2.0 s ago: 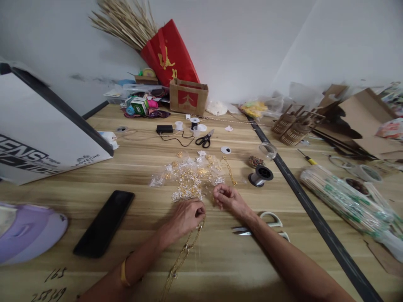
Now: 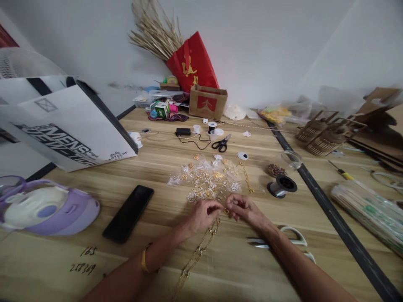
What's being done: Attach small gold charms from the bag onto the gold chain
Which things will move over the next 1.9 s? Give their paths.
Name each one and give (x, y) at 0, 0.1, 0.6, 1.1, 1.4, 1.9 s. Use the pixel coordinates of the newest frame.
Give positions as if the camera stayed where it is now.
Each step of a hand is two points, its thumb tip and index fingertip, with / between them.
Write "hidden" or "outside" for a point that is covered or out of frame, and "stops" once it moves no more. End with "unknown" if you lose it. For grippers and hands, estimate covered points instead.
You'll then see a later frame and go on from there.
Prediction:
left hand: (221, 211)/(225, 212) (220, 210)/(224, 211) (192, 178)/(194, 178) (191, 183)/(194, 183) (198, 186)/(204, 185) (200, 190)/(205, 189)

